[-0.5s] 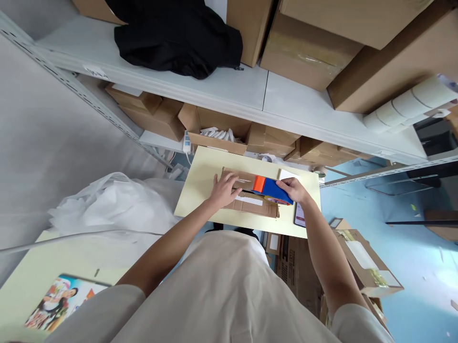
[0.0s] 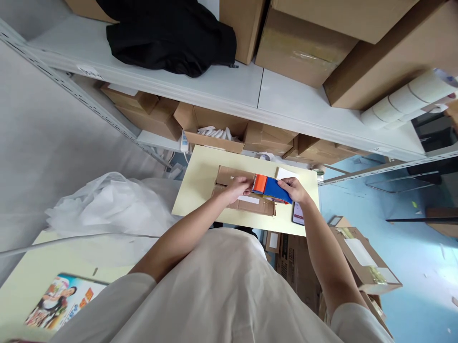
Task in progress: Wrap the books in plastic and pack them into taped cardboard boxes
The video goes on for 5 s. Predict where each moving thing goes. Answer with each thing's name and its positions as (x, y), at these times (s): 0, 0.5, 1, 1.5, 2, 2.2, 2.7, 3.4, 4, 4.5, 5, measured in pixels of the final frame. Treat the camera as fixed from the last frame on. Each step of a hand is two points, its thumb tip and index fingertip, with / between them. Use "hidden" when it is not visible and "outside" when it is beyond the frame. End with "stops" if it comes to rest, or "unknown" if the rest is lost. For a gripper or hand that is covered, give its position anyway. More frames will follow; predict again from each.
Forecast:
blue and orange tape dispenser: (272, 189) (276, 190) (279, 193) (280, 194) (289, 197) (289, 199) (284, 201) (280, 202) (283, 202) (279, 203) (285, 206)
left hand: (256, 182)/(254, 185) (220, 176)/(217, 179) (212, 183)/(213, 186) (226, 209)/(230, 172) (226, 210)/(235, 172) (226, 210)/(235, 172) (268, 217)/(272, 190) (272, 225)/(271, 198) (257, 194)/(252, 173) (217, 195)/(216, 183) (212, 187)/(207, 182)
right hand: (277, 182)/(282, 193) (280, 184)/(290, 194) (281, 187)/(289, 198) (281, 187)/(291, 198) (292, 192)/(302, 201) (294, 194)/(303, 203) (288, 196)/(294, 204) (276, 194)/(285, 200) (286, 208)/(286, 210) (275, 213)/(277, 206) (269, 196)/(267, 192)

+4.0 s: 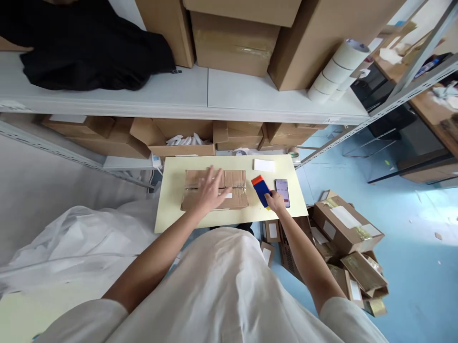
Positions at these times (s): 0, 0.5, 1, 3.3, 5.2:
small cardboard box: (216, 190) (215, 191) (211, 194) (231, 185) (222, 182)
blue and orange tape dispenser: (262, 191) (260, 192) (261, 193) (263, 186) (239, 198)
left hand: (229, 188)/(221, 170) (190, 200)/(190, 189) (185, 194)/(181, 190) (257, 175)/(253, 176) (226, 177)/(217, 168)
right hand: (266, 194)/(267, 197) (257, 202)/(259, 196) (244, 187)/(243, 185) (270, 186)/(265, 196) (246, 192)/(237, 193)

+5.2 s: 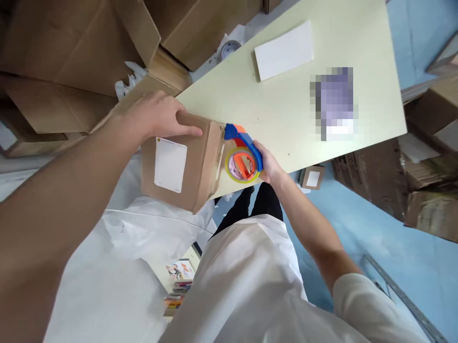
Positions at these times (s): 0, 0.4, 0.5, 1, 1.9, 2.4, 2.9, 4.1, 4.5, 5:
small cardboard box: (182, 160) (170, 134) (173, 134) (184, 151) (168, 146) (172, 145) (171, 149) (179, 156) (155, 142) (155, 142)
blue and orange tape dispenser: (243, 156) (239, 116) (239, 115) (252, 131) (257, 123) (252, 190) (251, 139) (254, 185) (238, 107) (258, 181)
left hand: (200, 133)/(186, 115) (218, 116)/(220, 85) (218, 115)/(220, 87) (219, 110)/(218, 89) (214, 162)/(203, 107) (218, 159)/(213, 108) (205, 156)/(179, 109) (195, 136)/(163, 102) (203, 125)/(184, 88) (204, 124)/(186, 82)
right hand: (252, 139)/(239, 145) (250, 89)/(244, 101) (252, 90)/(245, 101) (262, 145)/(255, 116) (264, 139)/(261, 111) (254, 200)/(261, 169) (257, 153)/(256, 134) (258, 195)/(264, 169) (246, 117)/(239, 101) (267, 187)/(258, 158)

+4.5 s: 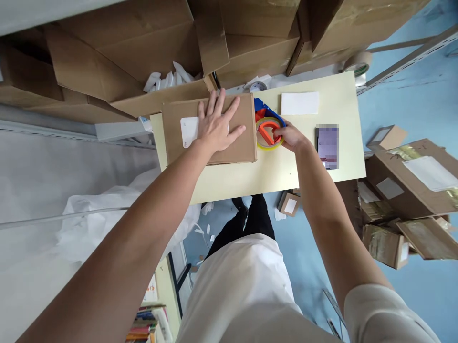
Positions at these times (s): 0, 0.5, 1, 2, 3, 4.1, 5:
small cardboard box: (210, 130) (209, 129) (210, 129) (213, 146) (214, 151) (224, 148) (218, 148)
blue and orange tape dispenser: (268, 126) (267, 189) (249, 189) hidden hidden hidden hidden
left hand: (242, 130)/(235, 100) (244, 129)/(239, 97) (246, 128)/(239, 96) (212, 171)/(200, 156) (182, 181)/(183, 169) (207, 148)/(196, 122) (274, 114)/(276, 111)
right hand: (271, 135)/(267, 122) (274, 195)/(268, 170) (261, 197)/(246, 180) unknown

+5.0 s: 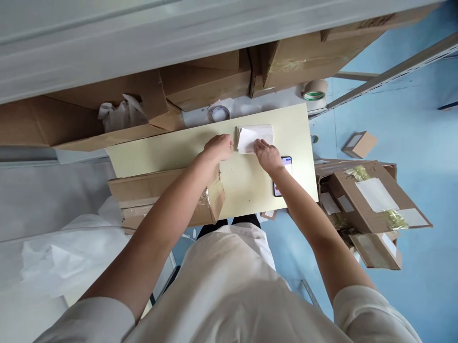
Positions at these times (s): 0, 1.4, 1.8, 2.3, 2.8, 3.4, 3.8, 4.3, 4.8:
white adhesive label: (255, 139) hidden (239, 143) (226, 128) (183, 189) outside outside outside outside
left hand: (230, 151)/(232, 147) (234, 131)/(225, 111) (238, 137)/(240, 140) (220, 118)/(220, 121) (173, 186)/(164, 158) outside/(37, 338) outside outside outside

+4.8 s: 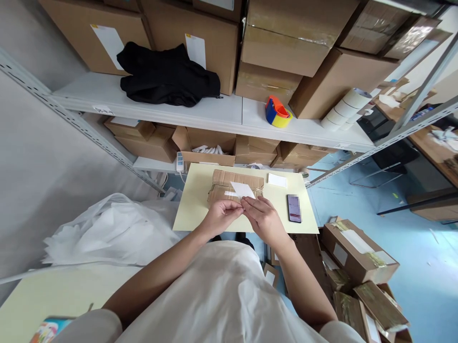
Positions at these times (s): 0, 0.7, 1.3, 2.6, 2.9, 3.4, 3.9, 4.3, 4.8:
white adhesive label: (243, 191) (242, 193) (238, 182) (252, 181) (248, 187) (254, 187) (247, 198) (242, 189) (238, 190)
white label backing paper: hidden hidden (237, 196) (218, 137) hidden hidden hidden hidden hidden
left hand: (247, 210)/(246, 211) (248, 204)/(247, 210) (241, 197)/(239, 203) (216, 150)/(211, 137) (254, 200)/(249, 190) (240, 194)/(239, 199) (236, 199)/(235, 204) (228, 190)/(226, 197) (227, 192)/(223, 197)
right hand: (245, 211)/(236, 202) (247, 210)/(239, 198) (245, 198)/(244, 195) (261, 190)/(261, 194) (260, 187)/(259, 193) (274, 191)/(276, 186) (257, 199)/(254, 198) (253, 188)/(255, 184) (247, 187)/(250, 180)

